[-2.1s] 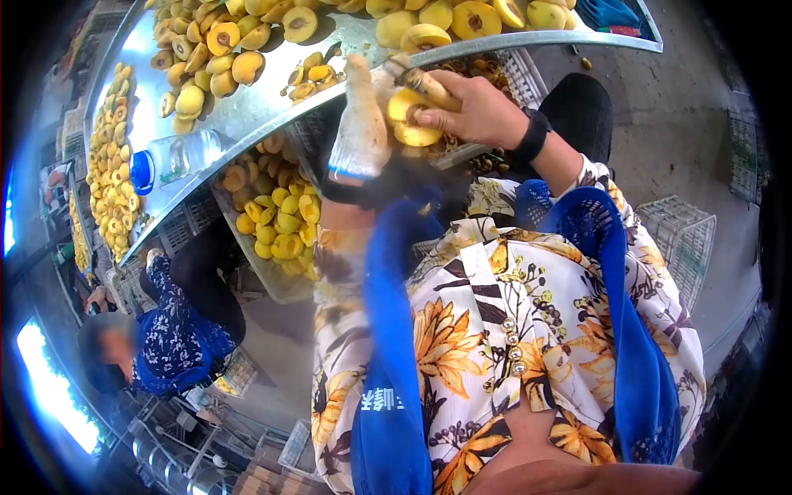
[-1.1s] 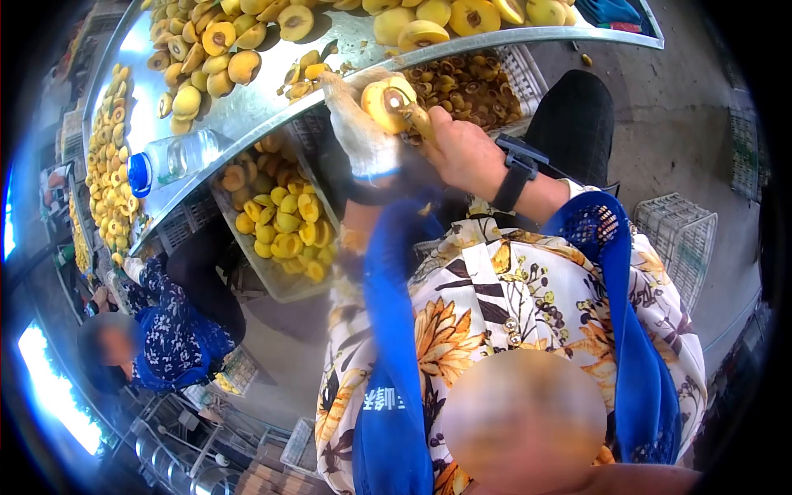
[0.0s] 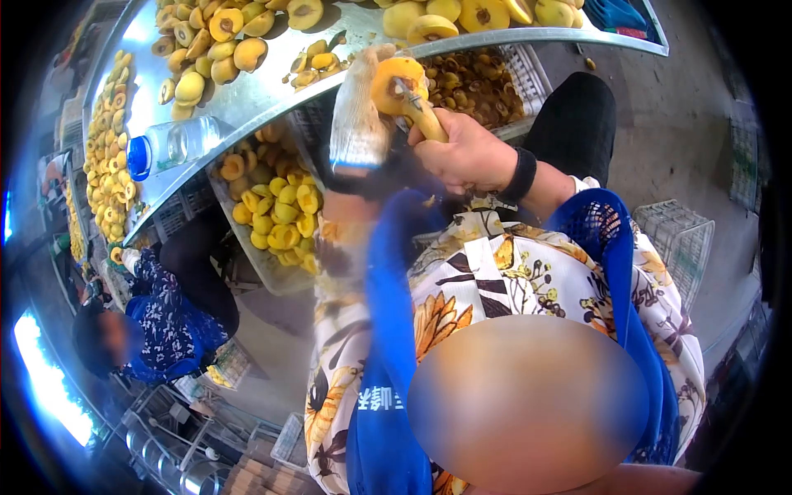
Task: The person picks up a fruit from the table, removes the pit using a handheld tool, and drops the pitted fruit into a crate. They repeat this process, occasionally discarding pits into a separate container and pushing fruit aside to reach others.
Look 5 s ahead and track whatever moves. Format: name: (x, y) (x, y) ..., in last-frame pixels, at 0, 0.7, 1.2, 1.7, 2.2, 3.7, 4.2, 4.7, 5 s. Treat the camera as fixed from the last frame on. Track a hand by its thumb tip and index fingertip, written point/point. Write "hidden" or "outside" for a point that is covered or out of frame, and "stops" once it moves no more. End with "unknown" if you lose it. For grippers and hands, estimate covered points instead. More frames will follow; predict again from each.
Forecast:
wooden-handled pitting tool: (421, 114) (416, 128) (426, 119) (504, 81) (460, 37) (411, 121) (407, 116) (429, 107) (468, 101)
yellow peach half: (398, 85) (416, 95) (381, 104) hidden hidden hidden hidden hidden hidden
yellow peach half: (432, 30) (432, 30) (432, 30) (436, 27) (424, 65) (403, 92) (393, 85) hidden hidden
yellow peach half: (304, 12) (304, 12) (304, 12) (304, 12) (304, 12) (304, 12) (304, 12) (304, 12) (336, 31)
left hand: (371, 55)/(395, 58) (391, 64)/(411, 73) (339, 85)/(374, 82) (420, 31)/(389, 19) (400, 38)/(408, 32) (366, 61)/(397, 68) (356, 64)/(386, 68) (289, 39)/(263, 32) outside
right hand: (421, 154)/(418, 145) (419, 168)/(415, 162) (438, 158)/(421, 150) (486, 104)/(488, 95) (437, 62)/(443, 34) (412, 154)/(412, 146) (415, 163)/(410, 157) (432, 132)/(442, 117) (459, 122)/(462, 107)

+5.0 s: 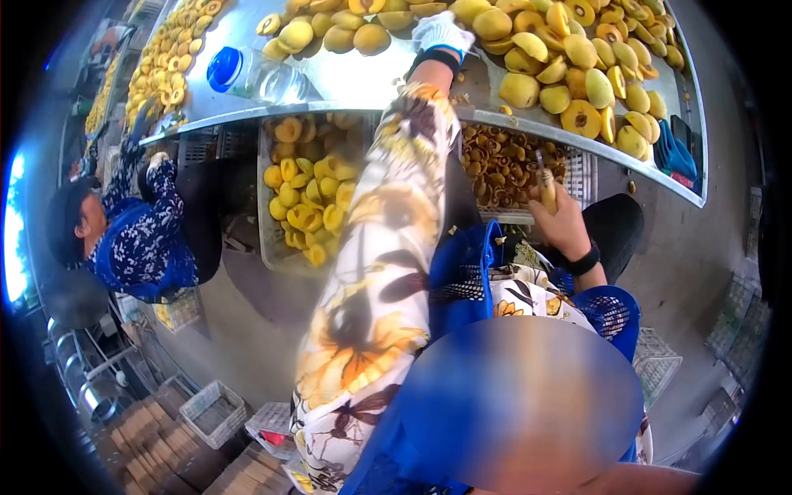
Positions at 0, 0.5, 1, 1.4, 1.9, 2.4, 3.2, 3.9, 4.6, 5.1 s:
wooden-handled pitting tool: (546, 187) (550, 144) (515, 173) (516, 182) (509, 193) (548, 178) (563, 182) (575, 174) (539, 164) (536, 169)
yellow peach half: (465, 69) (508, 151) (499, 150) (497, 155) (506, 160) (414, 139) hidden hidden hidden hidden
yellow peach half: (519, 89) (519, 89) (519, 89) (519, 89) (519, 89) (519, 89) (521, 99) (509, 78) (531, 139) (525, 147)
left hand: (471, 31)/(452, 18) (501, 152)/(502, 118) (495, 132)/(498, 127) (495, 124)/(509, 133) (500, 131)/(512, 142) (418, 113)/(436, 123) (520, 92)/(505, 75) (524, 75)/(510, 64) (517, 114)/(533, 113) (528, 123)/(532, 121)
right hand: (532, 200)/(538, 189) (527, 160)/(518, 150) (510, 193)/(527, 187) (509, 202)/(516, 196) (502, 218)/(498, 210) (536, 200)/(534, 195) (551, 191)/(555, 185) (561, 186)/(570, 174) (533, 183)/(549, 176) (538, 193)/(546, 185)

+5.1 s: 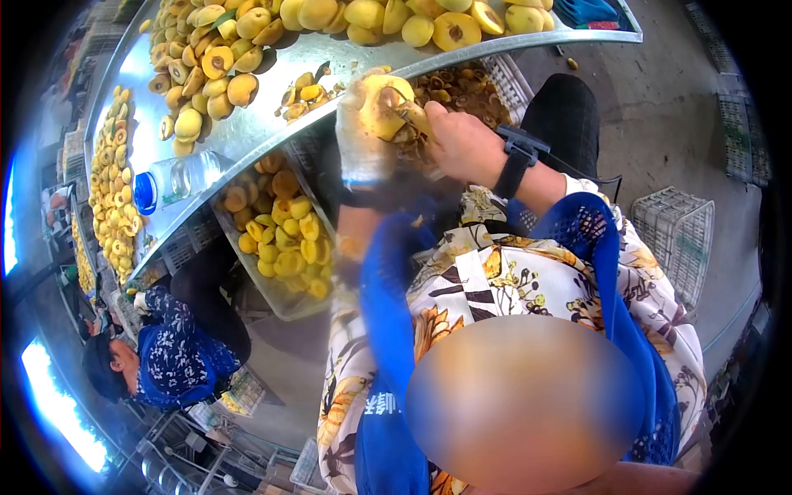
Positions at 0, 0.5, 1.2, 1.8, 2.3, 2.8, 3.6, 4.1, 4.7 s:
wooden-handled pitting tool: (415, 116) (415, 117) (416, 129) (401, 133) (403, 136) (397, 145) (390, 150) (386, 148) (447, 120)
yellow peach half: (385, 105) (384, 101) (389, 112) (390, 105) (394, 109) (392, 117) (386, 122) (340, 148) hidden
left hand: (362, 84)/(381, 74) (377, 85)/(380, 71) (342, 85)/(385, 78) (349, 83)/(374, 81) (362, 83)/(380, 85) (360, 91)/(381, 92) (355, 101)/(373, 103) (305, 139)/(343, 130) (406, 58)/(388, 38)
right hand: (431, 137)/(436, 124) (426, 138)/(432, 123) (427, 150)/(432, 135) (403, 165)/(408, 154) (403, 163)/(409, 153) (396, 179)/(395, 172) (392, 181)/(390, 176) (393, 172)/(394, 165) (440, 138)/(449, 124)

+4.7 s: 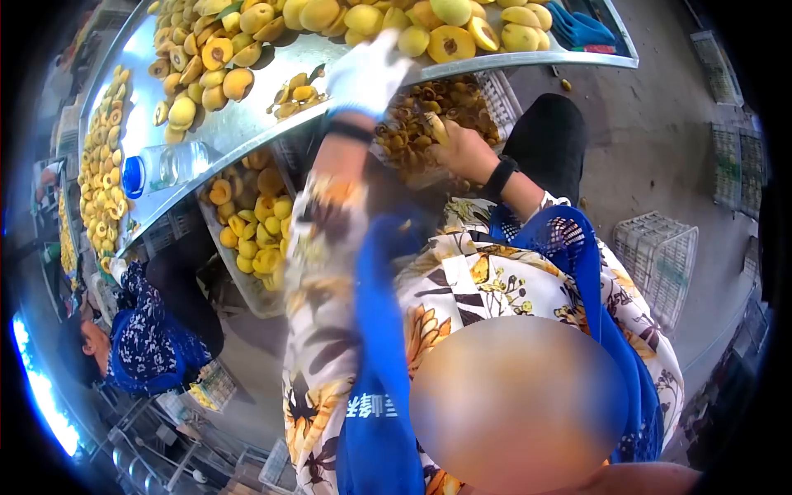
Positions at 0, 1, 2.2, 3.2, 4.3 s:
wooden-handled pitting tool: (437, 129) (414, 99) (401, 149) (403, 159) (415, 131)
yellow peach half: hidden (391, 114) (383, 126) (397, 132) hidden
yellow peach half: hidden (277, 81) (277, 81) (277, 81) (286, 59)
left hand: (403, 64)/(388, 44) (350, 92)/(381, 83) (350, 91)/(377, 98) (379, 100)/(395, 107) (308, 65)/(280, 48)
right hand: (428, 146)/(438, 133) (393, 118)/(405, 101) (401, 171)/(412, 161) (404, 191)/(400, 185) (407, 153)/(415, 131)

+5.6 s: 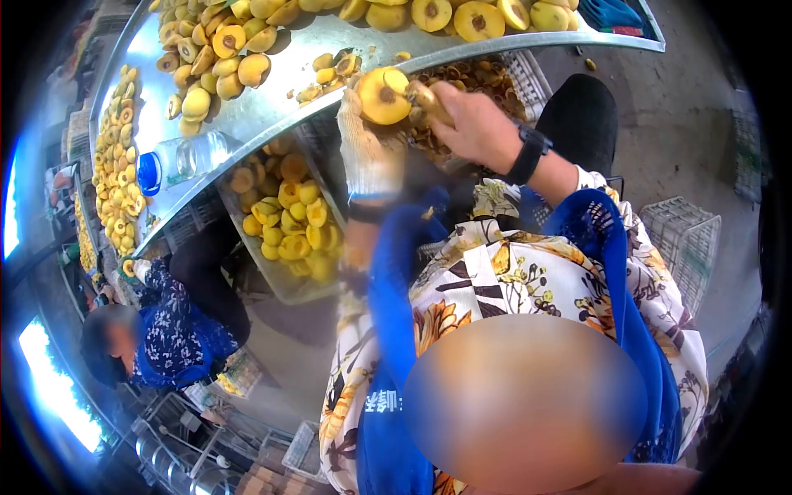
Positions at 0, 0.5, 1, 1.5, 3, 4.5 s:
wooden-handled pitting tool: (427, 101) (434, 106) (421, 124) (426, 118) (420, 138) (436, 130)
yellow peach half: (384, 95) (407, 89) (402, 110) (404, 104) (408, 113) (361, 146)
left hand: (335, 94)/(369, 77) (366, 88)/(388, 67) (362, 92)/(383, 83) (373, 97)/(390, 85) (378, 80)/(407, 89) (317, 120)/(361, 113)
right hand: (427, 116)/(436, 100) (438, 129)/(451, 114) (434, 146)/(440, 129) (436, 138)/(442, 123) (423, 175)/(425, 168) (419, 147)/(417, 130)

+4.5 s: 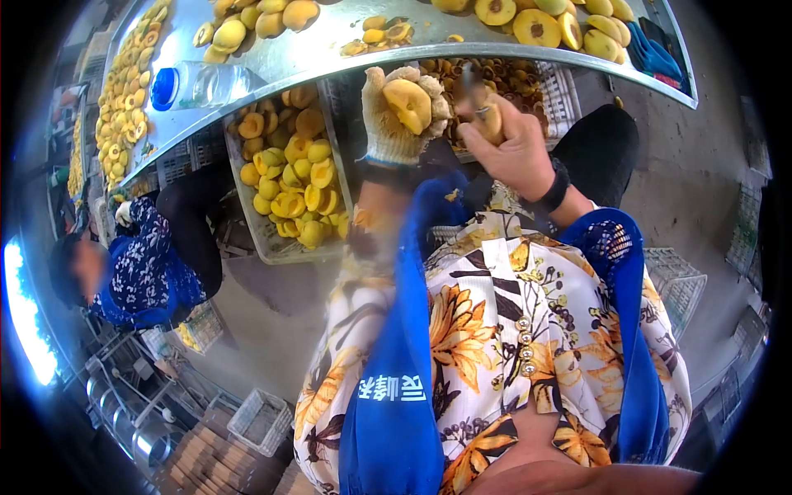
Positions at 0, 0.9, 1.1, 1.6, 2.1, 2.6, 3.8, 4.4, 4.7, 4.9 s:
wooden-handled pitting tool: (484, 111) (482, 81) (503, 75) (516, 92) (521, 89) (528, 90) (483, 111) (553, 95) (565, 73) (539, 44)
yellow peach half: (407, 105) (452, 106) (455, 97) (480, 110) (474, 112) (481, 119) (303, 143) hidden hidden hidden
yellow peach half: hidden hidden hidden hidden hidden hidden hidden hidden (451, 1) (504, 54)
left hand: (364, 70)/(411, 75) (434, 72)/(443, 78) (421, 72)/(438, 72) (455, 85)/(462, 79) (489, 106)/(482, 89) (460, 82)/(483, 86) (287, 123)/(296, 117) outside (448, 15)/outside (492, 80)/(523, 53)
right hand: (463, 124)/(465, 107) (461, 106)/(461, 99) (484, 90)/(486, 76) (493, 106)/(498, 93) (500, 109)/(495, 105) (504, 108)/(500, 104) (495, 126)/(497, 115) (542, 102)/(546, 81) (543, 77)/(535, 69) (530, 56)/(507, 54)

